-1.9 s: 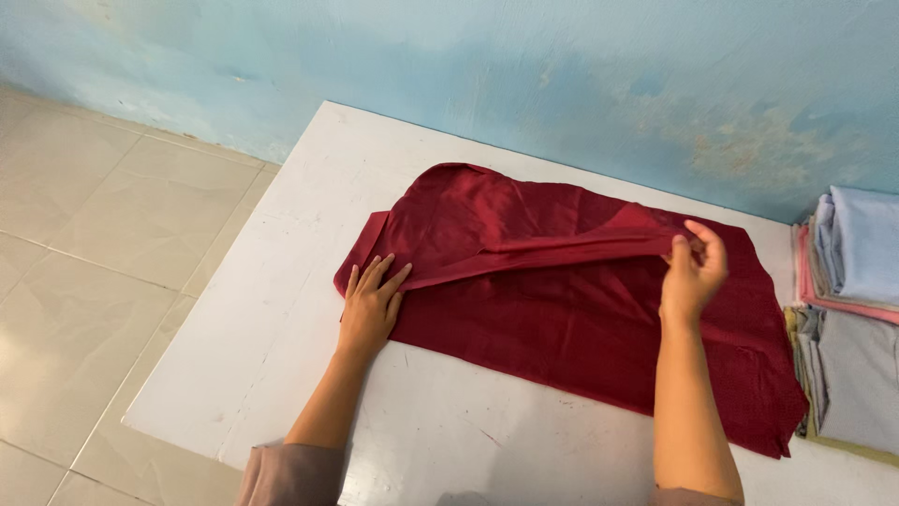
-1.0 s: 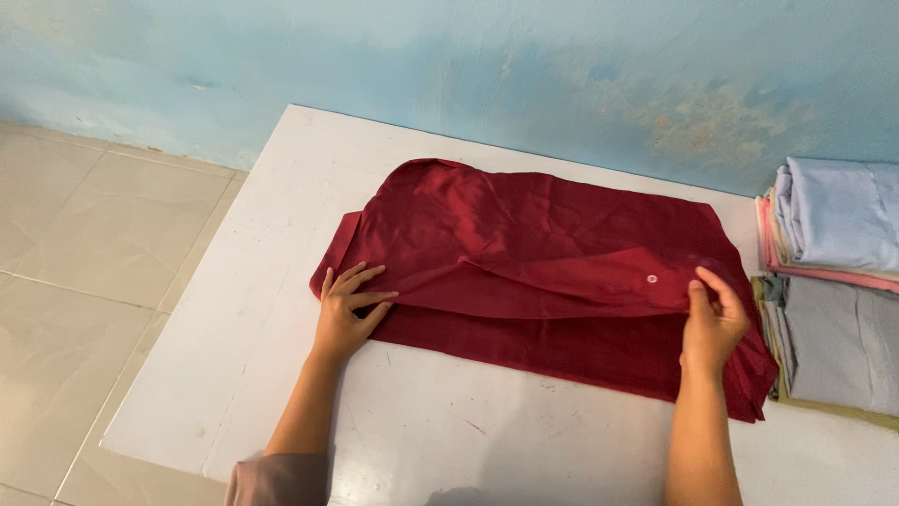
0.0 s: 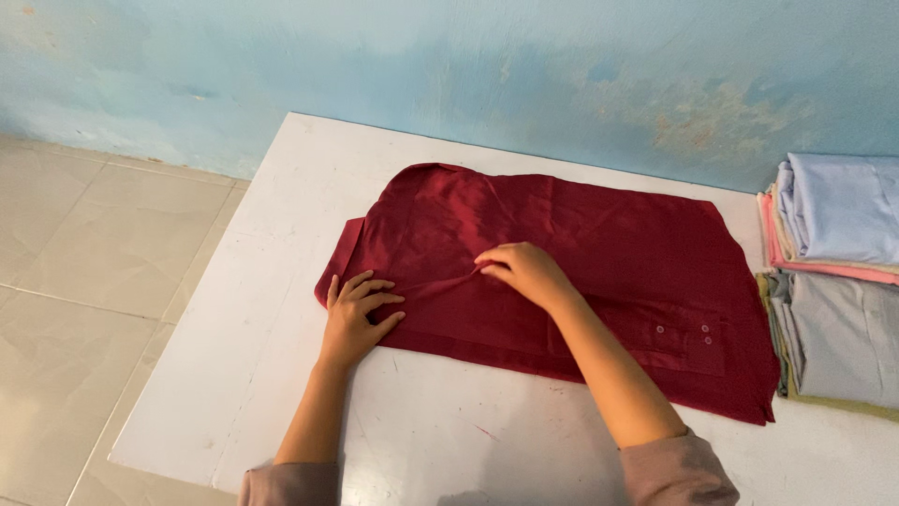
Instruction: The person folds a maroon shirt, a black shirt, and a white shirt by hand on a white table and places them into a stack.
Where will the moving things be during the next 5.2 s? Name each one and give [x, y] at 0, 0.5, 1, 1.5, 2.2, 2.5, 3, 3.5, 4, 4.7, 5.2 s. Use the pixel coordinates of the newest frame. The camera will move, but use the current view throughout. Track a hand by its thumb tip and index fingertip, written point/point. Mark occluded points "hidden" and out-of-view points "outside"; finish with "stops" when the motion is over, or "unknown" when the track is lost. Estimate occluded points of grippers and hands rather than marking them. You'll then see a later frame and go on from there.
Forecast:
maroon button-up shirt: [541, 281] [532, 284] [543, 277] [538, 301] [529, 324] [524, 322] [537, 313] [526, 339] [530, 334] [528, 334] [526, 349]
left hand: [402, 316]/[401, 303] [402, 313]/[402, 296] [403, 302]/[400, 282] [399, 336]/[393, 297] [407, 196]/[401, 182] [425, 181]/[423, 183] [389, 151]/[396, 159] [376, 265]/[375, 267] [383, 260]/[380, 262] stops
right hand: [480, 271]/[477, 262] [508, 230]/[507, 228] [650, 295]/[655, 290] [673, 356]/[684, 329] [691, 274]/[690, 266] [682, 241]/[678, 221] [748, 247]/[746, 239] [715, 380]/[705, 365] [632, 255]/[657, 249] [645, 215]/[653, 207] [480, 290]/[501, 298]

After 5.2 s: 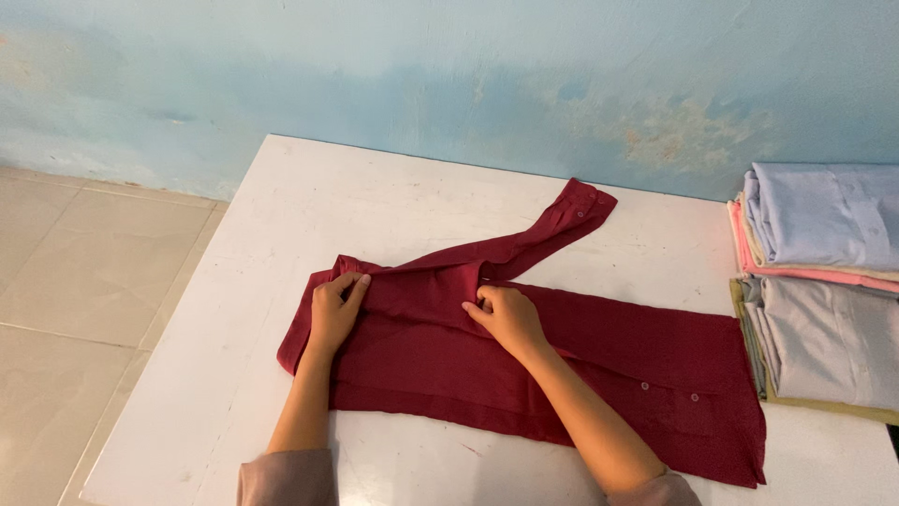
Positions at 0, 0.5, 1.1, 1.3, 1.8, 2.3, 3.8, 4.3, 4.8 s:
maroon button-up shirt: [513, 363] [507, 350] [515, 351] [515, 347] [520, 357] [509, 353] [526, 365] [590, 377] [620, 369]
left hand: [367, 276]/[368, 280] [375, 296]/[362, 303] [378, 297]/[368, 304] [376, 293]/[368, 299] [367, 281]/[367, 287] [383, 293]/[373, 299] [305, 341]/[298, 350] [538, 406]/[534, 385] [623, 425]/[643, 400]
right hand: [464, 306]/[486, 313] [521, 264]/[541, 286] [571, 222]/[594, 204] [587, 243]/[604, 226] [725, 330]/[742, 265] [684, 329]/[707, 301] [613, 353]/[613, 336] [543, 318]/[520, 317] [707, 349]/[708, 317]

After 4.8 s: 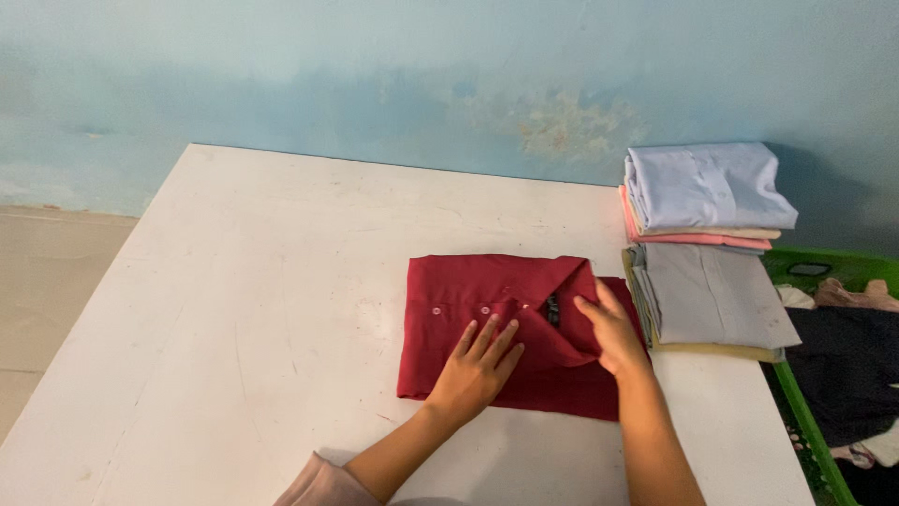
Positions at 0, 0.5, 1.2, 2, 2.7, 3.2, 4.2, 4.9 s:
maroon button-up shirt: [517, 330] [545, 338] [437, 289] [435, 292] [439, 299] [434, 318] stops
left hand: [507, 370]/[521, 344] [543, 361]/[545, 327] [384, 306]/[380, 265] [365, 383]/[378, 280] [372, 238]/[371, 229] [377, 247]/[373, 240] [352, 241]/[349, 223] [396, 290]/[394, 257]
right hand: [578, 297]/[581, 272] [640, 326]/[642, 307] [532, 307]/[542, 329] [526, 339]/[548, 303] [491, 248]/[489, 232] [487, 264]/[491, 261] [498, 255]/[507, 249] [468, 313]/[473, 283]

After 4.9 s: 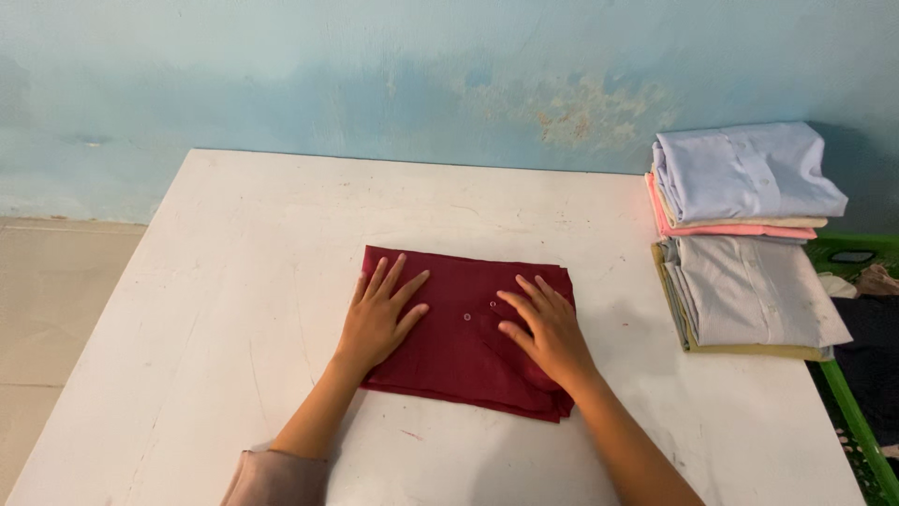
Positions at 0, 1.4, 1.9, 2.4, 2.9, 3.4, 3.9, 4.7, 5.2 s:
maroon button-up shirt: [466, 332] [460, 341] [512, 342] [536, 345] [547, 342] [531, 342] [540, 345] [551, 345] [557, 345]
left hand: [425, 304]/[421, 269] [377, 297]/[350, 278] [485, 292]/[456, 243] [592, 359]/[564, 287] [550, 353]/[539, 300] [490, 286]/[459, 286] [467, 326]/[440, 336] [501, 269]/[495, 266] [509, 304]/[479, 320]
right hand: [502, 328]/[506, 296] [544, 357]/[537, 320] [564, 339]/[562, 320] [582, 322]/[578, 330] [586, 334]/[607, 284] [621, 305]/[625, 292] [602, 334]/[614, 327] [610, 306]/[623, 307] [612, 348]/[643, 366]

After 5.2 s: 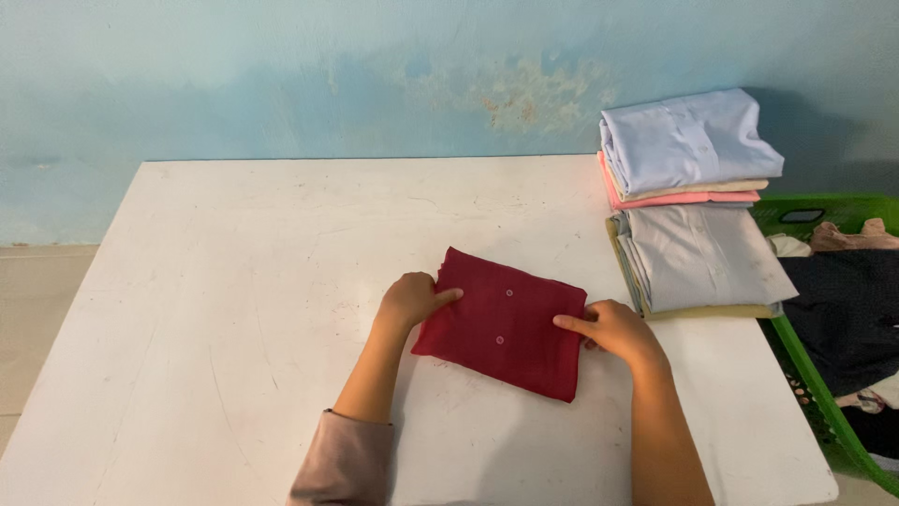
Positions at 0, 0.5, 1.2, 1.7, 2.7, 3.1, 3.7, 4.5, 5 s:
maroon button-up shirt: [501, 323] [526, 296] [714, 125] [693, 136] stops
black button-up shirt: [843, 312] [843, 312] [843, 312] [843, 312] [843, 312] [821, 291] [829, 275] [669, 305] [566, 295]
left hand: [457, 289]/[429, 308] [473, 295]/[469, 237] [649, 152]/[649, 106] [649, 146]/[630, 113] [687, 181]/[661, 156] [733, 286]/[744, 243] [712, 298]/[730, 276] [597, 219]/[606, 214] [577, 359]/[569, 320]
right hand: [556, 321]/[587, 336] [581, 291]/[595, 258] [800, 106]/[833, 63] [761, 126]/[767, 119] [728, 150]/[753, 119] [773, 313]/[787, 290] [838, 286]/[840, 292] [707, 302]/[738, 291] [601, 240]/[604, 232]

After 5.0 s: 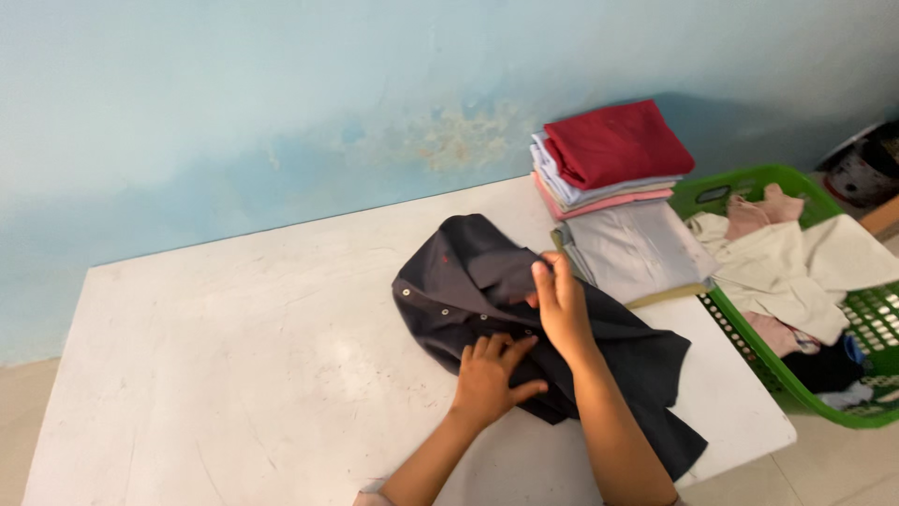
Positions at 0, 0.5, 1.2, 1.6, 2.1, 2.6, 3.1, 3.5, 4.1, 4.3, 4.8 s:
black button-up shirt: [520, 316] [379, 313] [386, 317] [406, 359] [398, 374] [363, 426] [328, 336] [359, 283] [361, 261] [351, 276] [340, 278]
left hand: [537, 379]/[524, 343] [252, 335]/[251, 320] [410, 380]/[389, 352] [460, 421]/[458, 419] [379, 381]/[371, 365] [356, 361]/[361, 344] [149, 258]/[157, 258] [219, 264]/[197, 245] [246, 363]/[217, 350] [224, 332]/[203, 339] [181, 348]/[184, 338]
right hand: [535, 267]/[538, 258] [586, 230]/[605, 214] [479, 306]/[486, 310] [462, 289]/[467, 271] [444, 281]/[434, 283] [384, 362]/[378, 351] [471, 217]/[471, 196] [485, 217]/[482, 194] [494, 288]/[496, 258] [403, 278]/[408, 270] [338, 309]/[334, 299]

